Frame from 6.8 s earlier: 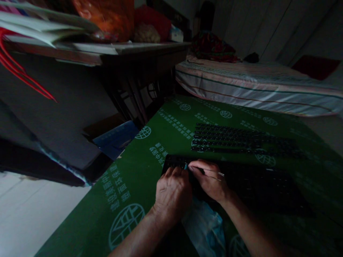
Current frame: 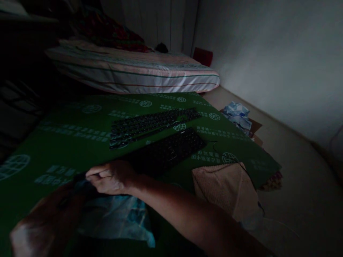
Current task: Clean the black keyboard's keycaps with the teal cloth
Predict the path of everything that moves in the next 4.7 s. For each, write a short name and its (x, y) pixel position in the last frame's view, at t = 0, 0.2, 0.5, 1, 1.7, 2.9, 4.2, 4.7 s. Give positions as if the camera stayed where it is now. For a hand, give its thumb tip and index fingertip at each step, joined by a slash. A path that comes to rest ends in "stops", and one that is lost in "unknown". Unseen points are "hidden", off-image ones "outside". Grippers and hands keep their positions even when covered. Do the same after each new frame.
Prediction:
teal cloth: hidden hidden (126, 227) (123, 232) (119, 234) (123, 234) (111, 245) (111, 246)
wire keycap puller with black handle: hidden hidden (111, 177) (115, 180) (110, 188) (109, 188) (101, 196) (103, 194)

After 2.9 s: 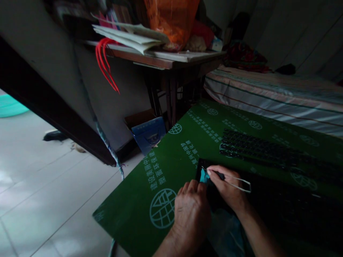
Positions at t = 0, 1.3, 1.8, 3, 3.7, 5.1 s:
teal cloth: (224, 228) (221, 230) (222, 232) (223, 234) (224, 233) (226, 235)
wire keycap puller with black handle: (229, 180) (226, 182) (226, 181) (235, 185) (238, 185) (241, 191)
left hand: (199, 196)/(204, 196) (196, 202)/(201, 202) (198, 199)/(202, 202) (206, 199)/(207, 205) (209, 200)/(209, 208) (210, 200)/(212, 206)
right hand: (211, 171)/(206, 172) (205, 175)/(201, 179) (205, 174)/(201, 177) (212, 178)/(208, 181) (215, 178)/(211, 182) (219, 180)/(215, 183)

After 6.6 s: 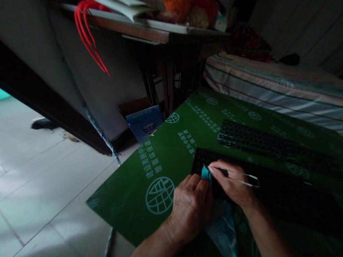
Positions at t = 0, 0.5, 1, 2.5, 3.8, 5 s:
teal cloth: (221, 221) (222, 221) (224, 222) (227, 223) (230, 225) (231, 226)
wire keycap puller with black handle: (235, 176) (240, 174) (245, 173) (250, 184) (256, 183) (255, 179)
left hand: (207, 187)/(208, 195) (209, 188)/(211, 194) (211, 192)/(213, 198) (215, 193)/(220, 197) (217, 195)/(222, 198) (220, 194)/(224, 197)
right hand: (213, 168)/(208, 171) (217, 167)/(212, 170) (220, 168)/(217, 171) (225, 173)/(219, 174) (230, 171)/(225, 173) (230, 169)/(225, 171)

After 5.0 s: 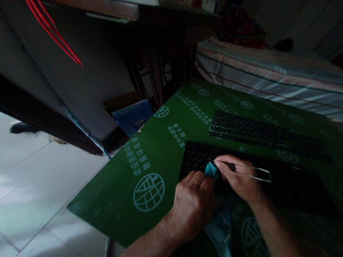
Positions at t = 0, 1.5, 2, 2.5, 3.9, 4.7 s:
teal cloth: (219, 218) (221, 221) (222, 223) (222, 222) (228, 225) (231, 226)
wire keycap puller with black handle: (244, 170) (251, 171) (252, 171) (248, 168) (248, 165) (255, 164)
left hand: (209, 188)/(213, 190) (212, 190)/(216, 194) (213, 191)/(216, 196) (215, 191)/(218, 195) (217, 189)/(223, 189) (223, 191)/(228, 189)
right hand: (219, 162)/(214, 164) (225, 162)/(221, 165) (225, 164)/(221, 167) (221, 163)/(218, 167) (223, 163)/(220, 167) (231, 161)/(226, 164)

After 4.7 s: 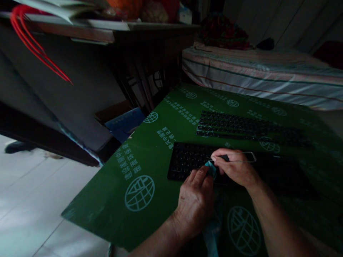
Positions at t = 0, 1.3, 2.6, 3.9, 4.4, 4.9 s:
teal cloth: (215, 217) (214, 219) (217, 220) (216, 219) (218, 225) (220, 225)
left hand: (208, 186)/(213, 183) (206, 184)/(211, 184) (212, 189)/(219, 186) (210, 183)/(216, 182) (217, 187)/(222, 187) (218, 187)/(223, 186)
right hand: (214, 158)/(211, 161) (209, 158)/(206, 162) (218, 157)/(216, 161) (215, 156)/(211, 159) (220, 158)/(218, 162) (221, 157)/(218, 161)

